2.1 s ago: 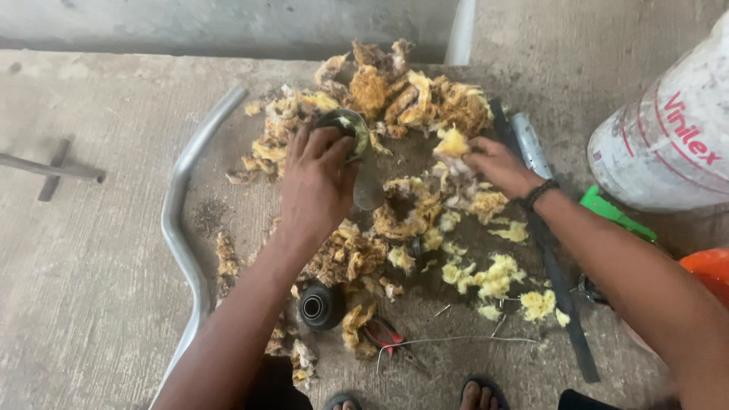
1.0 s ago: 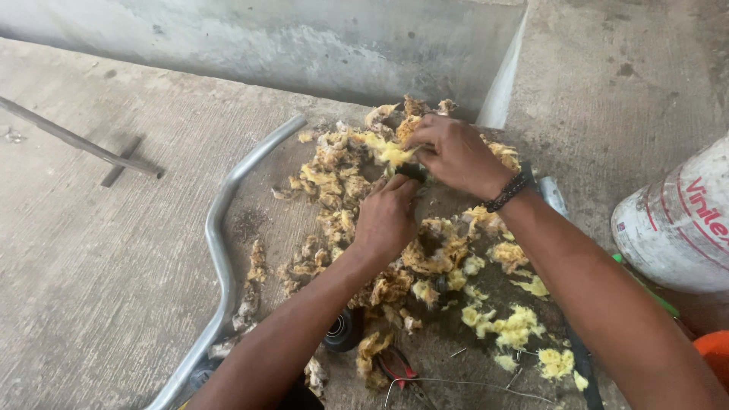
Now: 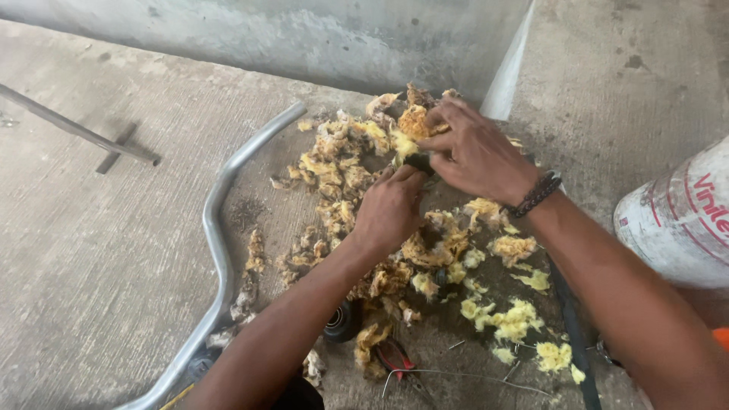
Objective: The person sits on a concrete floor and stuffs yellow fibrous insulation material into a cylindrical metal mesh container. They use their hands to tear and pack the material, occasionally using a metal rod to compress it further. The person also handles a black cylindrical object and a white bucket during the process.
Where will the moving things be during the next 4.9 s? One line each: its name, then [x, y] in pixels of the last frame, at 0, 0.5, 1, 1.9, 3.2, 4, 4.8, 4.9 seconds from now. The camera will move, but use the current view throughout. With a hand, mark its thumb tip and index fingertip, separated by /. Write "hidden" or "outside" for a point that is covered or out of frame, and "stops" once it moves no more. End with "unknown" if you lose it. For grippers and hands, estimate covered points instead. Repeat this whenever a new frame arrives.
cylindrical metal muffler with mesh core: [415, 188] [420, 190] [427, 193] [428, 192] [436, 196] [427, 196] [434, 199] [433, 199]
yellow insulation tuft: [404, 145] [418, 140] [427, 141] [425, 155] [435, 155] [428, 152] [443, 146] [445, 144]
left hand: [421, 197]/[427, 188] [426, 197]/[430, 188] [435, 204]/[433, 188] [442, 200]/[443, 192] [440, 207]/[446, 180] [426, 204]/[431, 196] [429, 208]/[436, 189] [429, 212]/[435, 193]
right hand: [440, 157]/[427, 150] [437, 153]/[440, 165] [447, 158]/[435, 136] [440, 161]/[438, 161] [442, 160]/[442, 154] [444, 160]/[435, 156] [447, 151]/[444, 132] [447, 148]/[444, 132]

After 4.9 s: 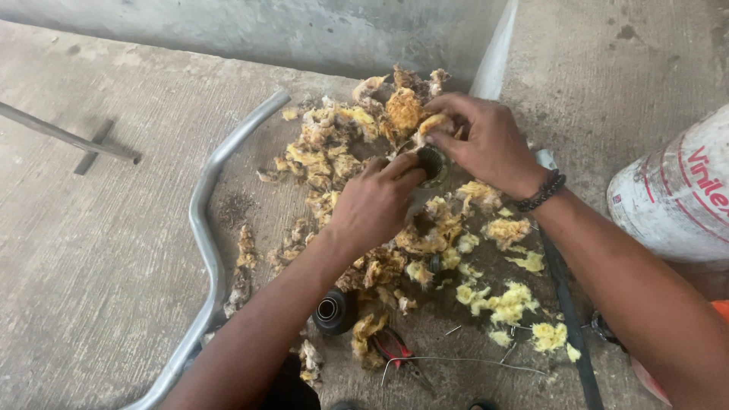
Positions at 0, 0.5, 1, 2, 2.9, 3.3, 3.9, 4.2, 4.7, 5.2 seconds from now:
cylindrical metal muffler with mesh core: [419, 187] [418, 189] [413, 188] [415, 189] [403, 188] [405, 185] [390, 182] stops
yellow insulation tuft: [428, 129] [421, 134] [405, 140] [407, 148] hidden hidden hidden hidden hidden hidden
left hand: [416, 201]/[422, 180] [414, 202]/[421, 179] [413, 200]/[417, 182] [419, 201]/[418, 191] [416, 194]/[413, 165] [393, 191]/[404, 179] [379, 200]/[388, 179] stops
right hand: [431, 133]/[428, 116] [426, 138]/[421, 127] [426, 145]/[423, 142] [419, 149]/[425, 160] [450, 140]/[450, 154] [489, 232]/[485, 225] [464, 226]/[466, 225] [471, 235]/[467, 233] [476, 238]/[468, 242] [497, 192]/[500, 168]

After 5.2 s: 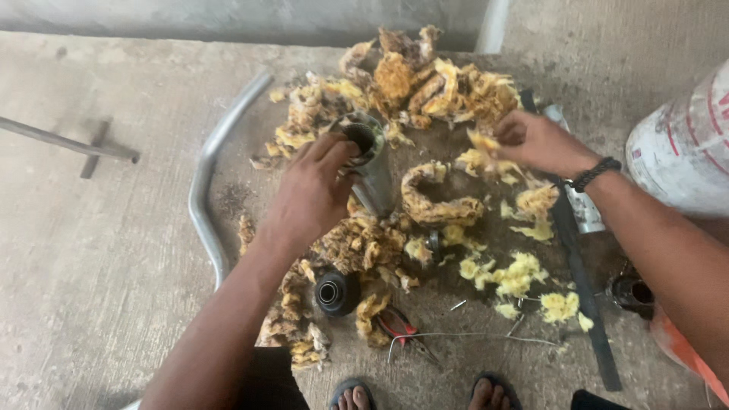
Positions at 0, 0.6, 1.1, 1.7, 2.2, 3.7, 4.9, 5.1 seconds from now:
cylindrical metal muffler with mesh core: [368, 165] [356, 179] [355, 179] [362, 179] [361, 178] [387, 185] [372, 197] [377, 199]
yellow-orange insulation strip: [484, 146] [336, 108] [323, 130] [337, 130] [333, 132] [359, 144] [365, 139] [362, 149]
left hand: [356, 179]/[361, 157] [360, 183]/[363, 163] [369, 182]/[370, 172] [370, 185]/[368, 173] [373, 183]/[369, 171] [389, 197]/[395, 188] [375, 196]/[380, 186] [391, 198]/[391, 188]
right hand: [490, 160]/[494, 133] [369, 121]/[358, 97] [354, 133]/[348, 134] [374, 132]/[363, 105] [359, 130]/[366, 139] [373, 144]/[380, 142] [389, 151]/[385, 147] [368, 150]/[388, 156]

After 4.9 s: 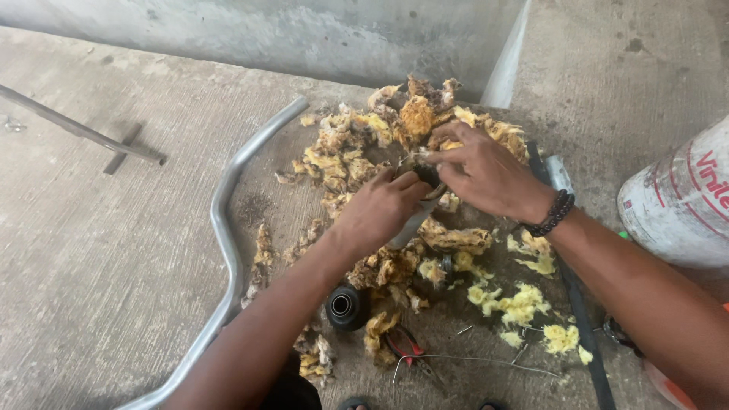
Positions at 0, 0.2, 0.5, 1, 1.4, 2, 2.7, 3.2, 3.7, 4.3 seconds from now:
cylindrical metal muffler with mesh core: [415, 207] [420, 208] [406, 200] [399, 189] [395, 183] [395, 183] [400, 185] [419, 195] [410, 200] [405, 202]
small pale yellow insulation tuft: hidden hidden hidden hidden hidden [481, 242] [470, 201] [454, 140] [409, 152] hidden
left hand: [418, 207]/[424, 198] [433, 209]/[434, 200] [402, 202]/[409, 186] [373, 200]/[384, 189] [370, 192]/[375, 175] [374, 191]/[379, 173] [385, 189]/[395, 174] [418, 209]/[425, 189] [415, 211]/[411, 202] [418, 214]/[411, 205]
right hand: [439, 167]/[432, 165] [426, 162]/[435, 172] [475, 137]/[469, 143] [506, 236]/[498, 226] [483, 254]/[481, 244] [490, 244]/[486, 243] [526, 244]/[498, 208] [465, 150]/[463, 124] [420, 152]/[419, 136] [410, 170]/[409, 178]

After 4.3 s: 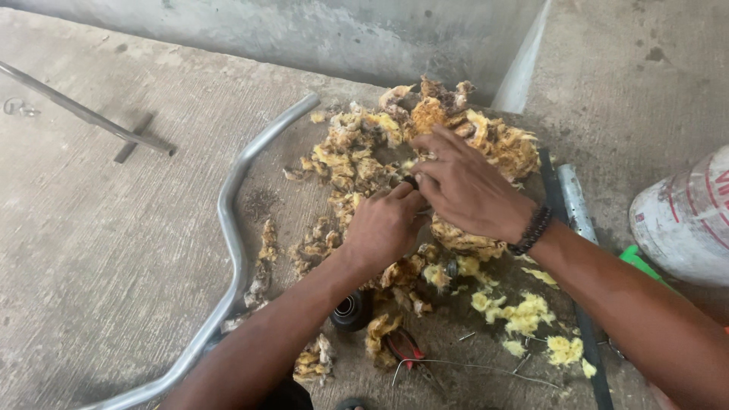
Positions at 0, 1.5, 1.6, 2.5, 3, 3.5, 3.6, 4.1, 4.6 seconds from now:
cylindrical metal muffler with mesh core: [415, 211] [430, 222] [432, 224] [431, 215] [427, 203] [599, 265] [647, 281] outside outside
left hand: [426, 223]/[420, 214] [427, 236]/[430, 221] [429, 238]/[433, 223] [411, 226]/[407, 164] [446, 229]/[421, 155] [687, 269]/[677, 140] outside outside outside
right hand: [422, 180]/[420, 187] [435, 177]/[440, 199] [433, 182]/[438, 203] outside/[720, 392] outside [535, 315]/[568, 259] [557, 317]/[596, 282] outside outside

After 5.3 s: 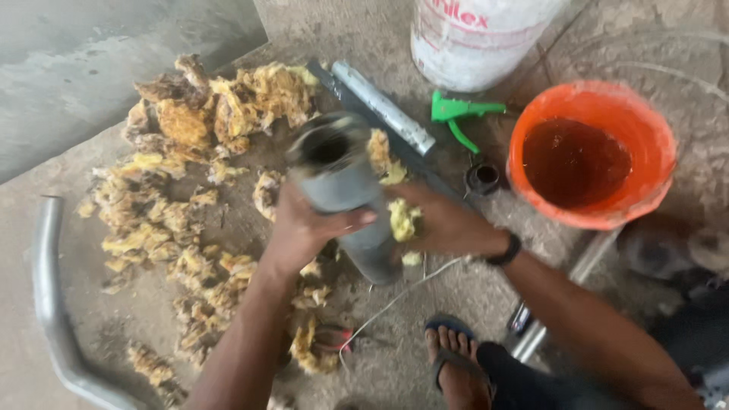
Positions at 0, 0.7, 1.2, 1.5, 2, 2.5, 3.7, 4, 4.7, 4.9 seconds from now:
cylindrical metal muffler with mesh core: [347, 199] [293, 257] [292, 259] [287, 249] [290, 257] [236, 241] [307, 184] [311, 176] [322, 165] [328, 161]
black muffler end cap: [484, 178] [463, 178] [562, 163] [578, 144] [603, 113] hidden [287, 100] [263, 137] [278, 141] [283, 139]
left hand: [377, 223]/[357, 157] [326, 273]/[295, 224] [317, 270]/[276, 216] [315, 262]/[252, 198] [301, 276]/[270, 198] [248, 254]/[198, 181] [338, 205]/[277, 140] [344, 205]/[285, 137] [352, 189]/[295, 128] [360, 186]/[300, 125]
right hand: [393, 234]/[389, 178] [469, 183]/[470, 162] [554, 155]/[562, 151] [536, 162]/[539, 157] [582, 169]/[586, 152] [434, 330]/[447, 321] [278, 123]/[275, 49] [251, 142]/[259, 94] [268, 144]/[275, 101] [275, 144]/[280, 99]

